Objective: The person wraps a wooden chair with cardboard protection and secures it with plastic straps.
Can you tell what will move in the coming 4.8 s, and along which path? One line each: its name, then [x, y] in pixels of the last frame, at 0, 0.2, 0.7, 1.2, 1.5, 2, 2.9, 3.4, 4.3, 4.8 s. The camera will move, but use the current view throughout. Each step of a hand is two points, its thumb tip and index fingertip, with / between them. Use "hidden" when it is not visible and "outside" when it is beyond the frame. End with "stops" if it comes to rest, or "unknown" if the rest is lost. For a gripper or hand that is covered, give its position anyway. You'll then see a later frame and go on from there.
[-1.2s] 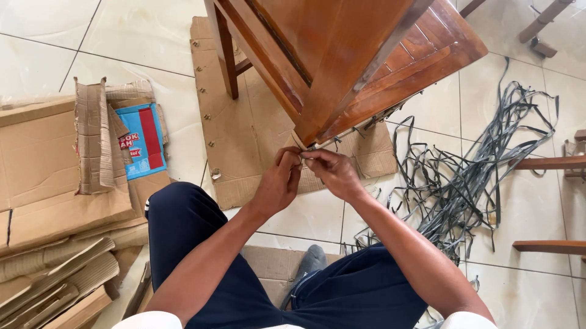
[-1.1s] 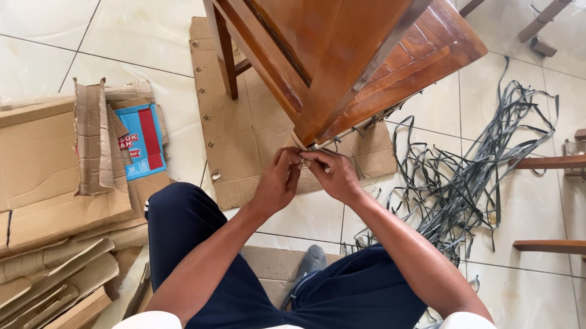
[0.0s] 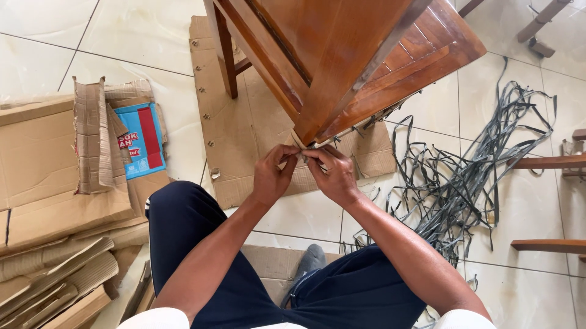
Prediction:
right hand: [308, 158]/[306, 151] [308, 158]/[307, 151] [306, 158]/[306, 153] [310, 157]/[317, 154] [310, 157]/[309, 151] [308, 161]/[307, 155] [306, 160]/[306, 155] [312, 160]/[311, 154] [314, 170]/[317, 168] [312, 180]/[311, 177]

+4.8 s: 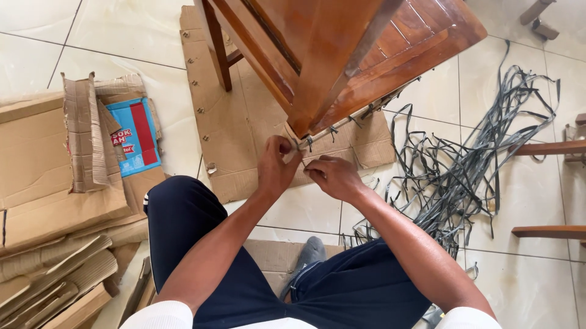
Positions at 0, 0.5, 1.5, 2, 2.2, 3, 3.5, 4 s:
short dark plastic strap: [299, 150] [292, 148] [288, 137] stops
long dark plastic strap: hidden hidden hidden [372, 185] [371, 187] [328, 189] [345, 194] [347, 193]
left hand: [302, 153]/[287, 148] [296, 151]/[282, 155] [327, 203]/[324, 194] [327, 205]/[325, 195] [319, 205]/[317, 195] [315, 188]/[322, 176] [322, 201]/[326, 192] [327, 200]/[330, 192]
right hand: [309, 173]/[307, 170] [322, 180]/[321, 178] [392, 214]/[395, 207] [368, 211]/[371, 198] [364, 210]/[363, 198] [322, 191]/[322, 189] [369, 220]/[367, 218] [364, 214]/[365, 217]

